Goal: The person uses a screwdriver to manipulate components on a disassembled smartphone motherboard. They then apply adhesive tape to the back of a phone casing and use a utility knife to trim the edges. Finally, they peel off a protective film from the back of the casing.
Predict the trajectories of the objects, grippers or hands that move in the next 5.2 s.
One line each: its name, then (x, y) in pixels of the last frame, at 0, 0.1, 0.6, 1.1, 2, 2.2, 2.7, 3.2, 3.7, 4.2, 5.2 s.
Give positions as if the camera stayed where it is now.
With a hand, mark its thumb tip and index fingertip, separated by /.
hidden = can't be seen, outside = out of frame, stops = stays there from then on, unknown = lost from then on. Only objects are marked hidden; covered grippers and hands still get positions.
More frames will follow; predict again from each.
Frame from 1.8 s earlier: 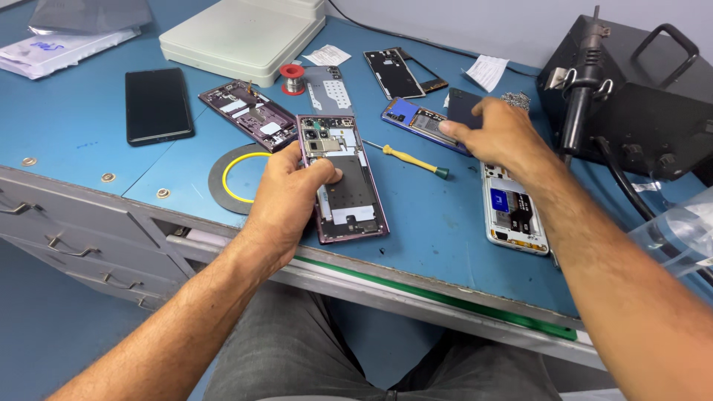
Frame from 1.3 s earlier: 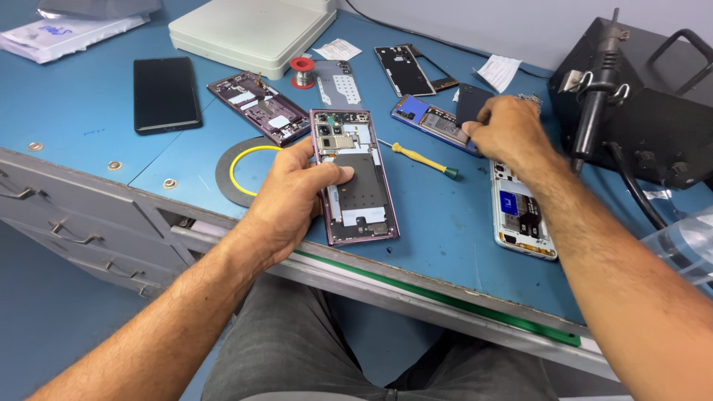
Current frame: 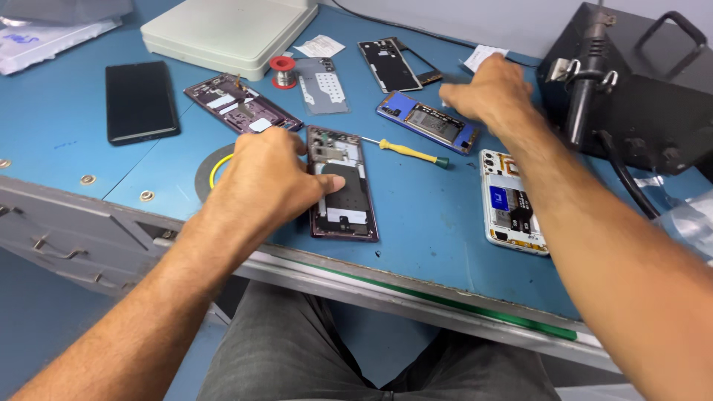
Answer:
dark glossy Samsung back cover: (456, 78) (455, 76) (403, 118) (427, 208) (452, 226) stops
small white parts packet: (483, 56) (483, 56) (483, 56) (507, 47) (488, 61) (485, 174) (496, 214) (474, 226) (488, 234) (487, 234) (463, 89)
metal utility knife: hidden hidden hidden (570, 224) (570, 224) (570, 224) (559, 213) (589, 253) (530, 292) (537, 313) (604, 269)
small black camera lens cover: hidden hidden hidden hidden (471, 25) (447, 137) hidden hidden hidden hidden hidden
left hand: (338, 180)/(306, 167) (341, 180)/(306, 174) (369, 107)/(337, 104) (416, 195)/(418, 169) (447, 94)/(377, 40) (496, 155)/(435, 68) (499, 244)/(507, 149) (478, 212)/(473, 188) (492, 238)/(488, 227) (490, 240)/(489, 223) (452, 71)/(446, 47)
right hand: (441, 93)/(488, 78) (441, 91)/(491, 65) (442, 103)/(401, 111) (482, 84)/(471, 67) (492, 31)/(472, 19) (478, 119)/(458, 109) (544, 229)/(570, 192) (581, 267)/(589, 289) (526, 304)/(537, 339) (524, 304)/(538, 350) (592, 296)/(604, 321)

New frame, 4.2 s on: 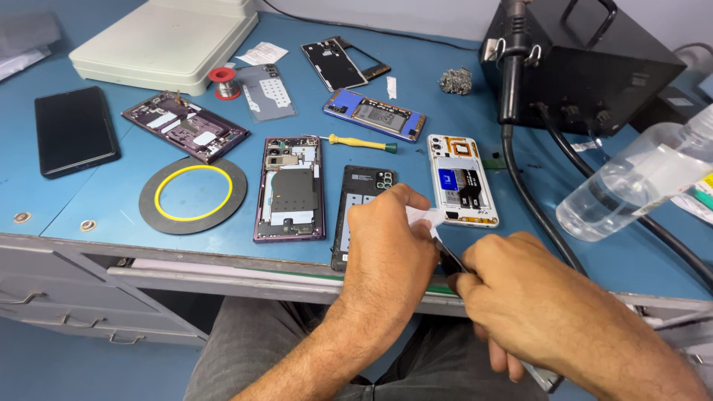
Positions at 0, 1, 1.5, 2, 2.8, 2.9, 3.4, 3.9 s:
dark glossy Samsung back cover: (355, 209) (355, 209) (355, 209) (355, 209) (363, 228) (387, 219) (468, 182) (454, 178)
small white parts packet: (424, 218) (373, 80) (394, 178) (399, 248) (291, 163) (271, 148) (393, 208) (379, 197)
metal utility knife: (474, 287) (540, 236) (531, 240) (519, 245) (529, 244) (529, 244) hidden hidden
torn white packet strip: hidden hidden hidden (451, 214) (446, 205) (446, 204) (443, 200) hidden
small black camera lens cover: hidden hidden hidden hidden (271, 186) (254, 178) hidden hidden
left hand: (426, 223)/(424, 207) (356, 64)/(351, 41) (414, 167)/(408, 120) (412, 277)/(414, 254) (332, 194)/(281, 131) (307, 188)/(227, 97) (411, 201)/(395, 163) (422, 192)/(405, 188)
right hand: (463, 281)/(480, 322) (531, 264)/(546, 285) (461, 186)/(439, 192) (475, 210)/(467, 188) (381, 274)/(374, 235) (411, 248)/(410, 218) (519, 200)/(497, 200) (501, 220)/(482, 199)

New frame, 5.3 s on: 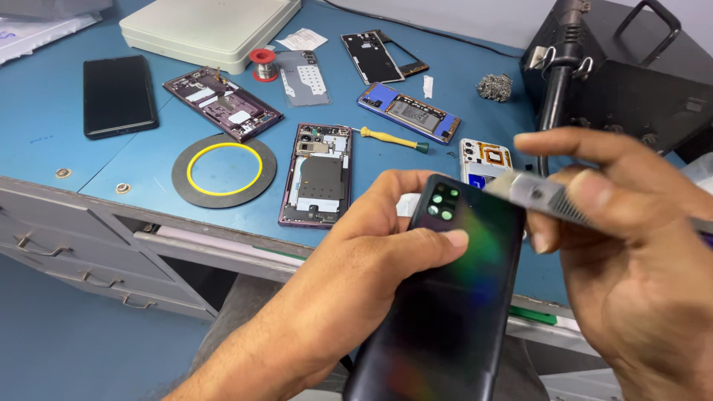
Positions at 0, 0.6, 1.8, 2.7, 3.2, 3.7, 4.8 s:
dark glossy Samsung back cover: (446, 295) (433, 285) (417, 291) (407, 287) (406, 288) (417, 297) (413, 287)
metal utility knife: (596, 208) (614, 224) (606, 222) (595, 212) (594, 214) (584, 226) (619, 240)
left hand: (452, 234)/(453, 200) (453, 223)/(445, 183) (441, 230)/(440, 196) (447, 215)/(441, 152) (443, 214)/(438, 169) (464, 218)/(452, 172) (452, 211)/(438, 168)
right hand: (589, 181)/(542, 169) (558, 177)/(536, 163) (526, 193)/(500, 177) (540, 171)/(494, 178) (542, 176)/(491, 178) (549, 193)/(482, 182) (523, 185)/(504, 162)

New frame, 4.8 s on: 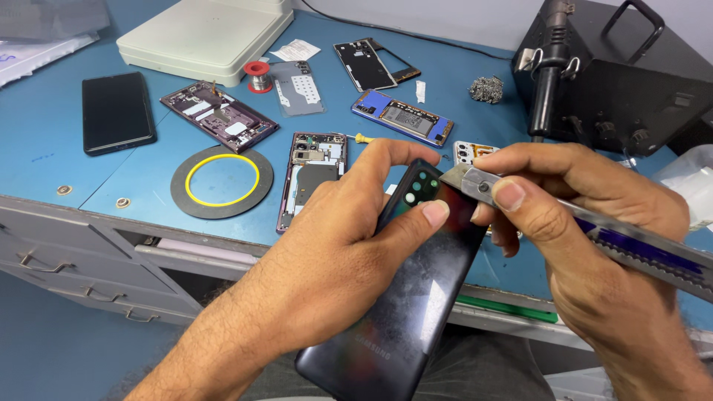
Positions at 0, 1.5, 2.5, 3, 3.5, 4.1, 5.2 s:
dark glossy Samsung back cover: (401, 284) (389, 290) (398, 283) (328, 234) (371, 198) (395, 234) (395, 234)
small white parts packet: (391, 189) (391, 189) (391, 189) (391, 189) (473, 193) (462, 179) (445, 213)
metal utility knife: (596, 232) (592, 206) (642, 245) (546, 234) hidden hidden (559, 187)
torn white packet strip: hidden hidden (455, 218) (455, 218) (445, 172) hidden hidden
small black camera lens cover: hidden hidden hidden (381, 211) (414, 209) (459, 205) (418, 212)
left hand: (438, 209)/(426, 168) (436, 197)/(432, 179) (464, 319)/(426, 160) (350, 214)/(285, 158) (369, 191)/(320, 141) (453, 155)/(417, 143) (438, 169)/(427, 172)
right hand: (506, 182)/(488, 161) (513, 178)/(477, 172) (563, 231)/(556, 257) (529, 190)/(553, 209) (470, 185)/(458, 164) (507, 201)/(473, 170) (462, 212)/(442, 201)

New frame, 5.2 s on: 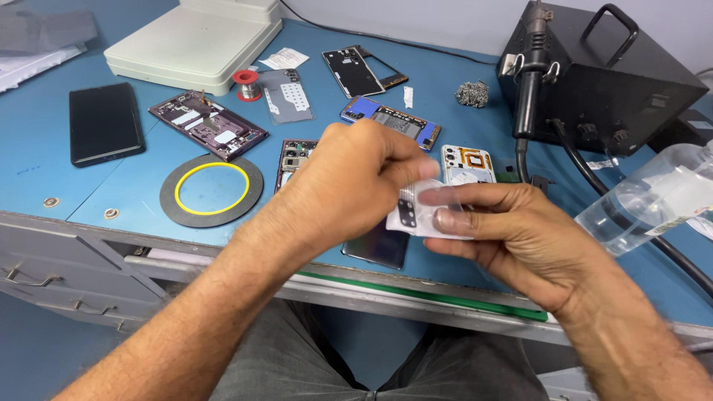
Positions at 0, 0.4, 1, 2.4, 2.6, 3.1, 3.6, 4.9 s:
dark glossy Samsung back cover: (378, 239) (378, 239) (378, 239) (378, 239) (378, 239) (378, 239) (378, 239) (438, 156)
small white parts packet: (429, 212) (428, 205) (424, 213) (284, 111) stops
small black camera lens cover: (407, 213) (412, 206) (424, 214) (459, 177) (440, 190) (448, 207) (384, 249) (404, 161)
left hand: (425, 170)/(415, 174) (403, 190)/(396, 193) (406, 207)/(400, 208) (461, 188)/(477, 74) (426, 198)/(481, 46) (418, 192)/(465, 65) (379, 147)/(402, 130) (387, 117)/(415, 132)
right hand: (450, 212)/(430, 202) (444, 217)/(430, 195) (445, 230)/(432, 206) (459, 205)/(488, 163) (463, 217)/(473, 168) (452, 225)/(458, 198) (406, 259)/(388, 268) (426, 180)/(427, 156)

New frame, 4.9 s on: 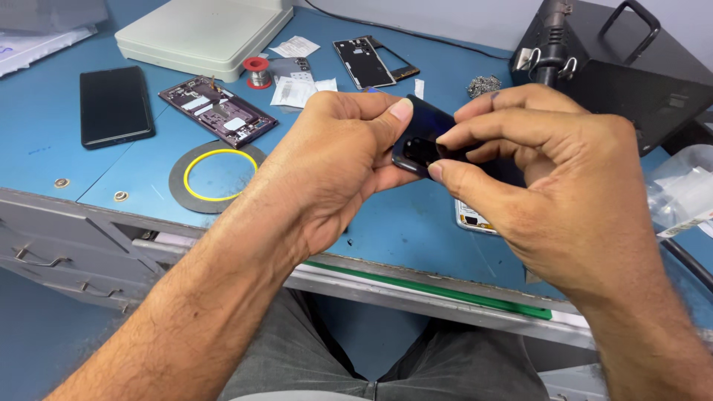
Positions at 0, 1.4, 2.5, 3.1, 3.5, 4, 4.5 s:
dark glossy Samsung back cover: (457, 145) (484, 140) (492, 150) (498, 145) (494, 146) (506, 137) (532, 167)
small black camera lens cover: (420, 150) (425, 143) (433, 141) (438, 141) (436, 144) (451, 143) (456, 137)
left hand: (404, 105)/(431, 122) (407, 130)/(410, 151) (415, 125)/(404, 138) (415, 113)/(404, 138) (418, 105)/(440, 121) (442, 156)/(467, 129) (435, 149)/(449, 104)
right hand: (441, 170)/(444, 145) (452, 170)/(450, 133) (460, 160)/(462, 125) (461, 155)/(458, 117) (460, 167)/(446, 126) (464, 162)/(452, 103) (472, 170)/(477, 95)

